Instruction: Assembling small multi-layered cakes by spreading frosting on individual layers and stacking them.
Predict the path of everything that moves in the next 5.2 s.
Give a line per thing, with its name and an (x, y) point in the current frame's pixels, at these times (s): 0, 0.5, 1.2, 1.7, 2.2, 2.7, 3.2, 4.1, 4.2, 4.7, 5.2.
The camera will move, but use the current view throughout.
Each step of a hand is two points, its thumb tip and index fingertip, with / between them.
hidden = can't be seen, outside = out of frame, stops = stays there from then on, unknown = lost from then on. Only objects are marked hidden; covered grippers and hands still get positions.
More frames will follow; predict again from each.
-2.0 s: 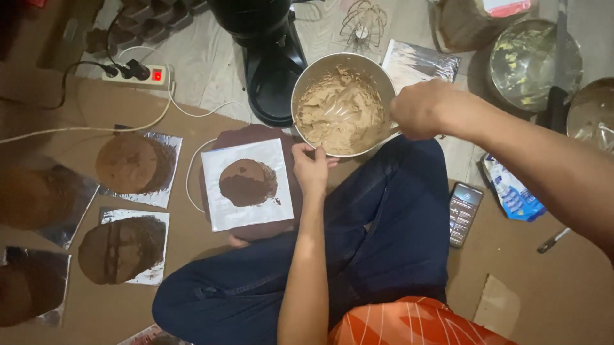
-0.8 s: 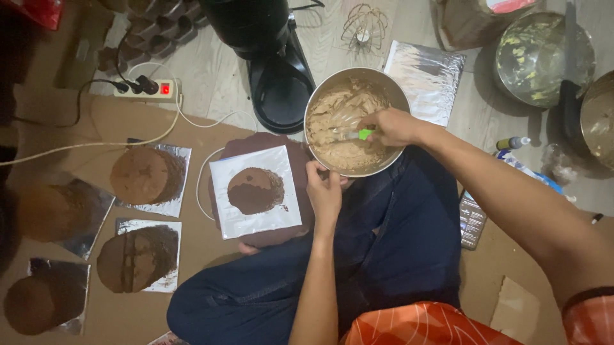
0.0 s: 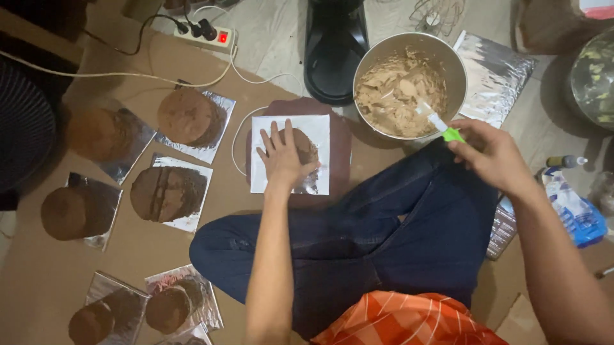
green-handled icing spatula: (441, 126) (337, 154) (430, 110) (416, 97) (397, 109) (410, 100) (325, 152) (414, 71) (403, 91) (401, 101) (426, 92)
small round chocolate cake layer: (295, 149) (231, 150) (234, 163) (245, 164) (248, 162) (238, 162) (240, 161) (246, 156) (246, 158) stops
left hand: (317, 167)/(286, 122) (255, 158)/(213, 132) (261, 168)/(216, 141) (269, 185)/(230, 141) (275, 178)/(228, 138) (267, 171)/(221, 141) (269, 166)/(222, 141) (276, 165)/(226, 137) stops
right hand: (453, 148)/(448, 127) (356, 172)/(342, 155) (446, 131)/(444, 111) (422, 105)/(421, 105) (410, 108)/(407, 105) (426, 111)/(418, 95) (341, 163)/(322, 154) (409, 77)/(413, 82) (412, 88)/(414, 92) (416, 100)/(406, 98) (431, 102)/(439, 101)

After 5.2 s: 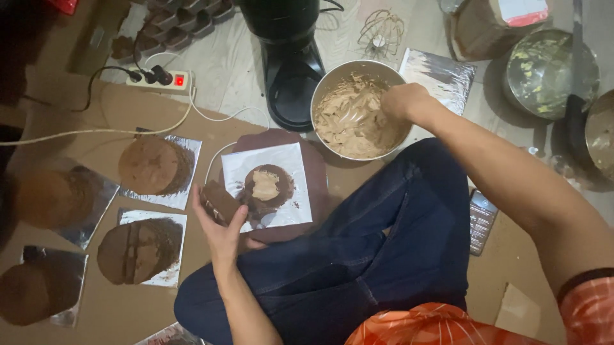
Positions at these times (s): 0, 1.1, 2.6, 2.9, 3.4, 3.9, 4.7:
green-handled icing spatula: (386, 107) (355, 114) (289, 191) (296, 202) (291, 190) (289, 194) (287, 201)
left hand: (249, 205)/(195, 184) (241, 205)/(195, 188) (236, 197)/(189, 184) stops
right hand: (392, 116)/(399, 114) (380, 125)/(358, 101) (310, 197)/(296, 193) (309, 212)/(299, 202) (305, 199)/(297, 189) (306, 206)/(293, 197) (299, 208)/(288, 200)

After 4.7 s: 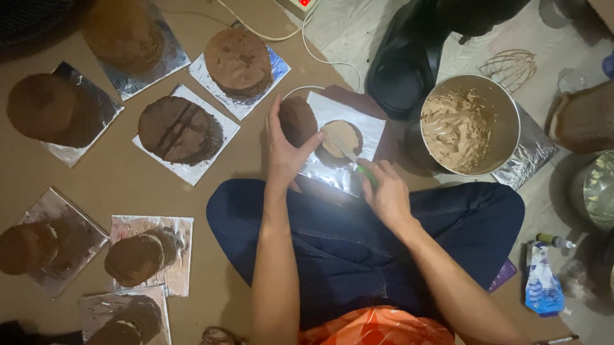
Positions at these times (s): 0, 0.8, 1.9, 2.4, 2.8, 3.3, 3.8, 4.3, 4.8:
green-handled icing spatula: (355, 163) (364, 163) (374, 153) (372, 146) (365, 164) (360, 161) (363, 160) (370, 153) (366, 160)
right hand: (363, 175)/(357, 162) (377, 180)/(370, 168) (385, 165)/(380, 151) (382, 161)/(378, 149) (380, 178)/(373, 165) (372, 176)/(362, 162) (375, 173)/(367, 160) (380, 167)/(373, 154) (379, 175)/(371, 162)

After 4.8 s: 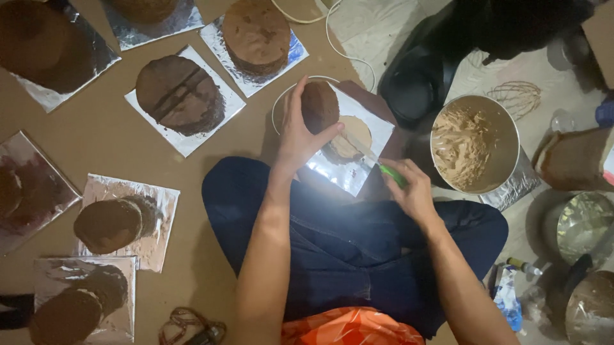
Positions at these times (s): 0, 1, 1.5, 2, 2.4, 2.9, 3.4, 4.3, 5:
green-handled icing spatula: (373, 159) (364, 170) (379, 161) (383, 159) (372, 177) (359, 171) (418, 204) (422, 217) (468, 198)
left hand: (343, 126)/(306, 75) (343, 124)/(307, 76) (345, 126)/(309, 76) (345, 124)/(310, 75) (345, 126)/(309, 75) (345, 126)/(309, 75) (349, 131)/(315, 76) (358, 129)/(315, 74) (340, 132)/(316, 82)
right hand: (383, 176)/(378, 162) (369, 193)/(371, 178) (384, 180)/(384, 167) (387, 178)/(388, 164) (379, 191)/(377, 178) (367, 186)/(368, 171) (418, 207)/(410, 205) (417, 245)/(423, 223) (481, 202)/(464, 199)

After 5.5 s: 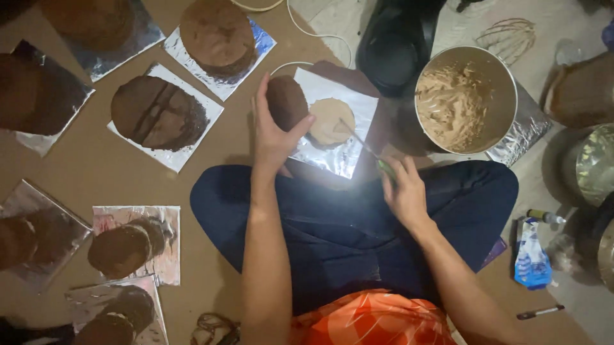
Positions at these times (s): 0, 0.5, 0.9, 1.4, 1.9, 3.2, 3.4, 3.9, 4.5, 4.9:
green-handled icing spatula: (372, 153) (366, 150) (365, 148) (370, 148) (362, 151) (387, 144) (387, 144) (387, 145) (385, 143) (378, 143)
small round chocolate cake layer: (287, 102) (285, 102) (285, 104) (287, 103) (292, 102) (324, 116) (327, 114) (330, 116) (331, 115) (321, 105)
left hand: (316, 117)/(266, 75) (316, 118)/(268, 74) (316, 120)/(269, 75) (317, 119)/(269, 75) (317, 119)/(271, 72) (318, 137)/(296, 88) (323, 135)/(299, 85) (318, 146)/(294, 88) (320, 145)/(295, 91) (304, 138)/(275, 94)
right hand: (385, 172)/(383, 157) (381, 173)/(372, 155) (380, 172)/(372, 153) (379, 167)/(378, 154) (376, 171)/(373, 155) (391, 165)/(395, 150) (391, 166)/(396, 151) (391, 166)/(397, 151) (389, 165)/(393, 149) (383, 162)/(383, 147)

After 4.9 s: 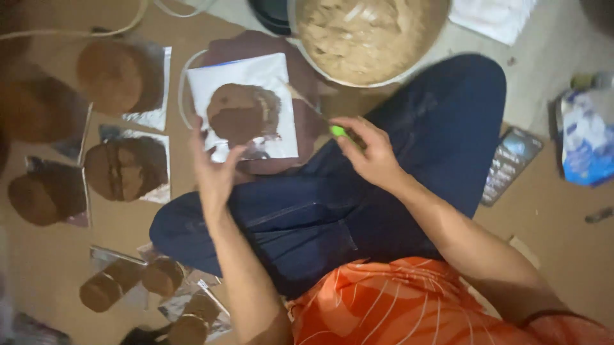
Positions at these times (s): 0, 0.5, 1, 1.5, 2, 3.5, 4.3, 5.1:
green-handled icing spatula: (324, 120) (320, 122) (374, 124) (372, 179) (304, 134) hidden outside outside
small round chocolate cake layer: (235, 112) (225, 124) (225, 124) (225, 124) (230, 127) hidden hidden outside
foil board with small chocolate cake base: (248, 108) (248, 108) (248, 108) (248, 108) (245, 126) outside outside outside
left hand: (249, 146)/(196, 119) (270, 144)/(210, 110) (210, 146)/(183, 147) (204, 146)/(186, 148) (222, 145)/(213, 142) outside outside outside
right hand: (340, 138)/(331, 122) (341, 139)/(330, 124) (393, 154)/(383, 134) (380, 192)/(374, 176) (283, 151)/(296, 149) outside outside outside

